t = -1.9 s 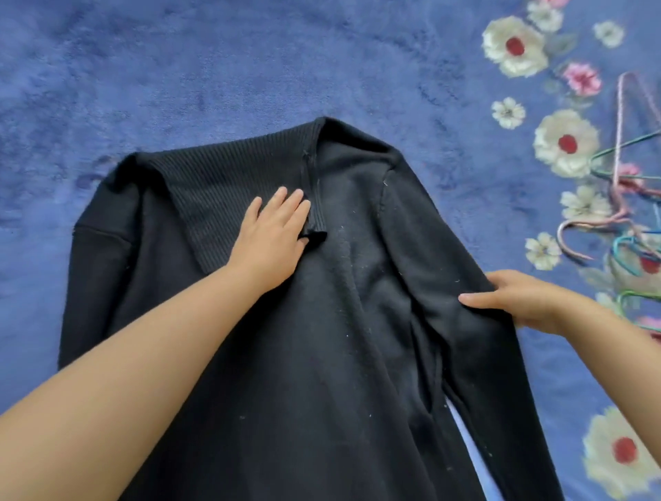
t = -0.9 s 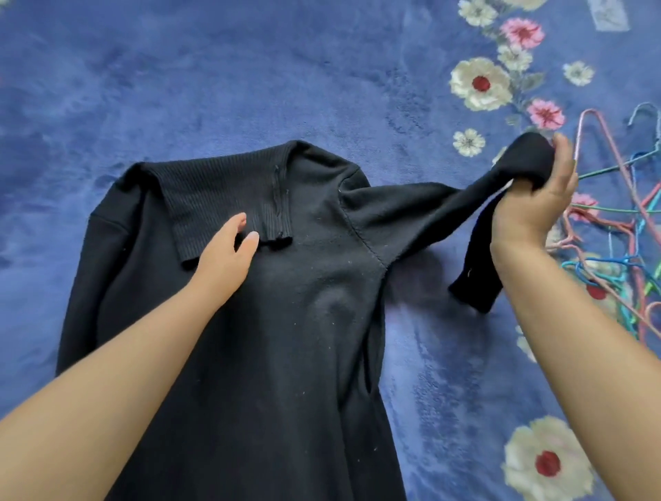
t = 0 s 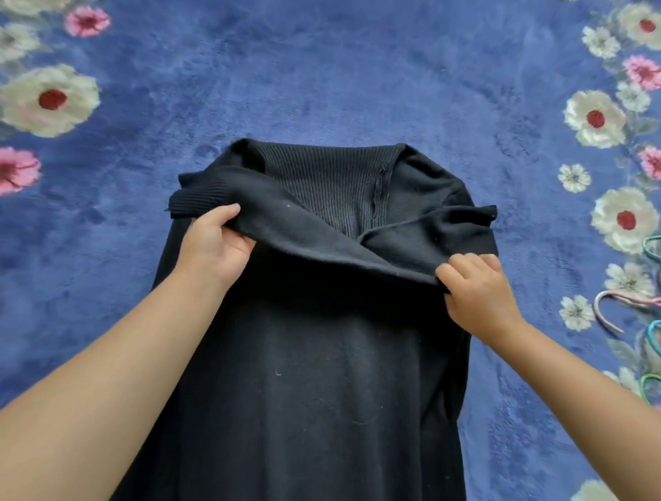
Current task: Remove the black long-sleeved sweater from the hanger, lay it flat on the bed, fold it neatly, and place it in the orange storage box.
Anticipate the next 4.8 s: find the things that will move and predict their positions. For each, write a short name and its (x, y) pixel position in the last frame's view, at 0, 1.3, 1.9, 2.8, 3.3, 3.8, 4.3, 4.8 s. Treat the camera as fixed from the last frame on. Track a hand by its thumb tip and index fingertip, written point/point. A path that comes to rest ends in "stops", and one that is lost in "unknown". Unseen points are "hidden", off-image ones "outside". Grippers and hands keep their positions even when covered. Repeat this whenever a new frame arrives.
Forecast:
black long-sleeved sweater: (315, 351) (323, 327) (317, 335) (321, 360) (319, 383) (277, 412) (322, 364) (327, 350)
left hand: (240, 210)/(239, 185) (254, 206)/(250, 210) (240, 196)/(218, 203) (161, 361)/(165, 353) (40, 287)/outside outside (263, 217)/(275, 224) (181, 212)/(190, 204)
right hand: (461, 285)/(446, 279) (503, 176)/(500, 188) (410, 286)/(414, 252) (278, 280)/(275, 241) (278, 296)/(279, 252) (290, 290)/(281, 257) (449, 279)/(438, 265) (417, 261)/(420, 252)

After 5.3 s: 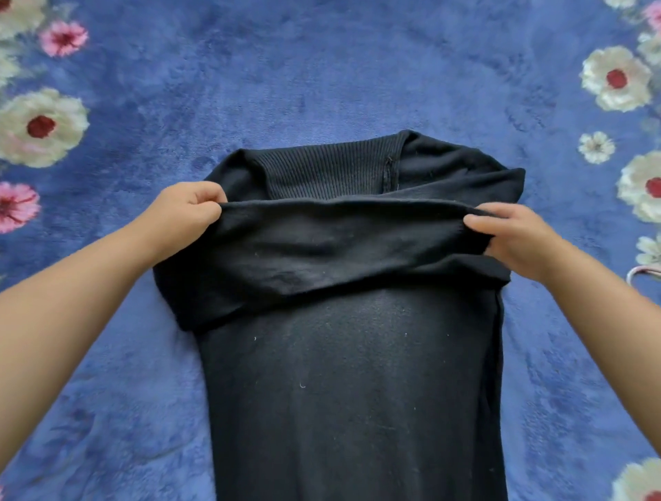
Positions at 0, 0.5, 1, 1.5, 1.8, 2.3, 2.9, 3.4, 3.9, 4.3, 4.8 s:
black long-sleeved sweater: (351, 336) (355, 333) (357, 336) (354, 340) (347, 336) (350, 345) (357, 358) (357, 408) (374, 452) (370, 421) (367, 420)
left hand: (215, 213)/(221, 222) (184, 216)/(197, 219) (173, 215)/(170, 215) (173, 188)/(160, 214) (186, 191)/(170, 178) (283, 308)/(265, 256) outside outside outside outside outside
right hand: (451, 224)/(450, 226) (500, 202)/(493, 209) (501, 198)/(509, 206) (502, 201)/(511, 211) (442, 211)/(456, 187) (446, 291)/(468, 253) outside/(453, 500) outside outside outside outside

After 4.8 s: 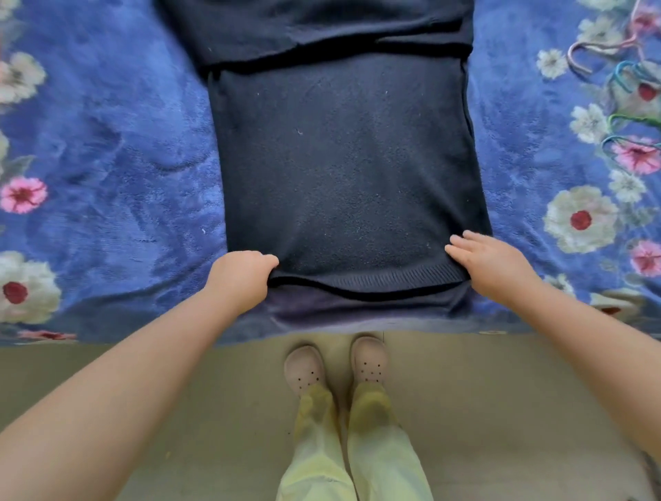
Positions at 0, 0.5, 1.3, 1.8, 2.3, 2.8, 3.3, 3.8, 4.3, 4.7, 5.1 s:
black long-sleeved sweater: (346, 124) (333, 112) (335, 34) (331, 48) (331, 41) (331, 27) (331, 43) (327, 55) (373, 59) (385, 61) (375, 55)
left hand: (250, 270)/(266, 267) (172, 197)/(181, 224) outside outside outside (195, 94)/(196, 117) (176, 106)/(177, 132) (271, 65)/(274, 48) outside outside outside
right hand: (479, 253)/(448, 244) (524, 196)/(511, 211) outside outside outside (464, 94)/(458, 120) (467, 107)/(468, 127) (446, 97)/(450, 107) (448, 92)/(468, 104) (445, 102)/(470, 106) (446, 97)/(451, 97)

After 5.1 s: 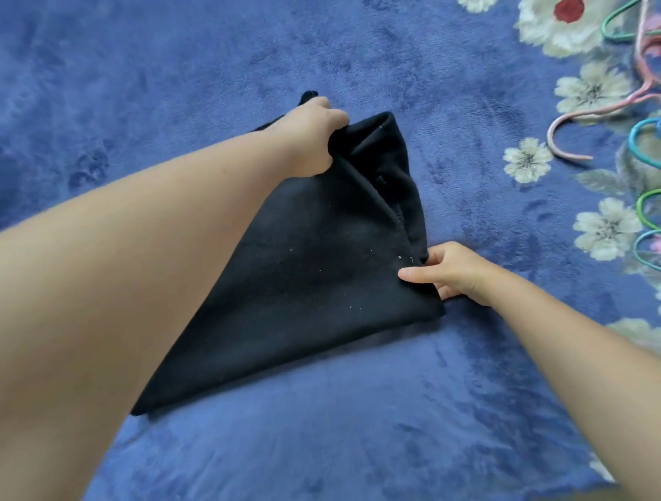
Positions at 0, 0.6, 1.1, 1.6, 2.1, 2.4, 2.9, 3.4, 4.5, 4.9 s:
black long-sleeved sweater: (294, 263) outside (20, 352) (44, 333) (97, 327) (101, 325) (25, 374) (16, 374) (95, 454) outside
left hand: (320, 149)/(332, 138) (113, 227)/(129, 218) (13, 264)/(63, 229) (100, 367)/(155, 327) (137, 350)/(159, 323) (144, 364)/(162, 323) (98, 360)/(114, 330) (104, 345)/(98, 328) (146, 438)/(135, 377) outside
right hand: (395, 274)/(400, 274) (208, 391)/(221, 393) (136, 394)/(148, 377) (197, 340)/(160, 301) (248, 288)/(205, 288) (242, 286)/(203, 289) (191, 317)/(206, 329) (195, 279)/(185, 284) (205, 293)/(219, 278) (65, 351)/(95, 314)

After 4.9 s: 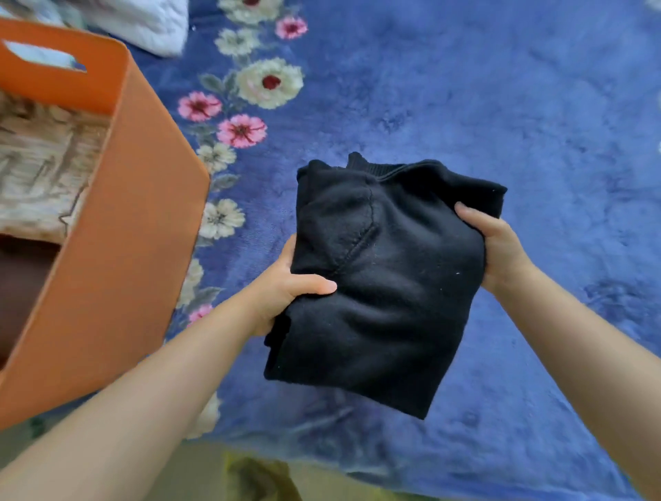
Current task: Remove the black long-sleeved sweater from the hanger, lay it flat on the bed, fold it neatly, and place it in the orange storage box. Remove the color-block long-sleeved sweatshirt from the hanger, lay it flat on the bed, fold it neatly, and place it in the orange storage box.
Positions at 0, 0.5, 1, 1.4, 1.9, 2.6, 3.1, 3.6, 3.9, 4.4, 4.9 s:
black long-sleeved sweater: (384, 277) hidden outside outside outside outside outside hidden hidden hidden hidden
left hand: (332, 289)/(328, 234) outside outside outside (22, 229)/(6, 188) outside outside unknown
right hand: (452, 202)/(436, 195) outside outside/(19, 91) (27, 147)/(29, 83) (71, 173)/(84, 135) (67, 170)/(71, 140) unknown

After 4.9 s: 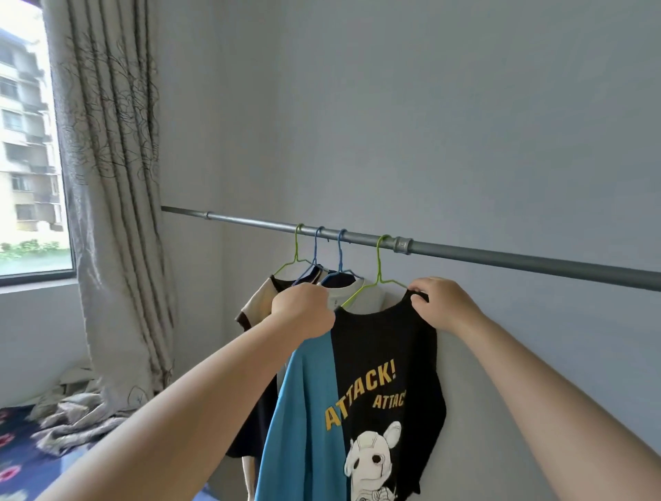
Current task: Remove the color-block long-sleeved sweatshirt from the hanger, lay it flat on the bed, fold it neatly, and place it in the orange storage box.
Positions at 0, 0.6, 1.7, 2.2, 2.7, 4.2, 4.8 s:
black and blue color-block sweatshirt: (351, 408) (356, 386) (318, 370) (196, 448) outside outside outside
lime green hanger: (379, 285) (376, 286) (330, 260) (215, 276) (37, 317) (22, 294) (39, 309)
left hand: (318, 306)/(316, 309) (340, 304)/(329, 312) (297, 272)/(297, 286) (126, 305)/(100, 334) outside outside outside
right hand: (414, 291)/(406, 282) (388, 270)/(389, 263) (331, 241)/(355, 259) (202, 249)/(238, 277) outside/(35, 327) outside (47, 302)/(29, 299)

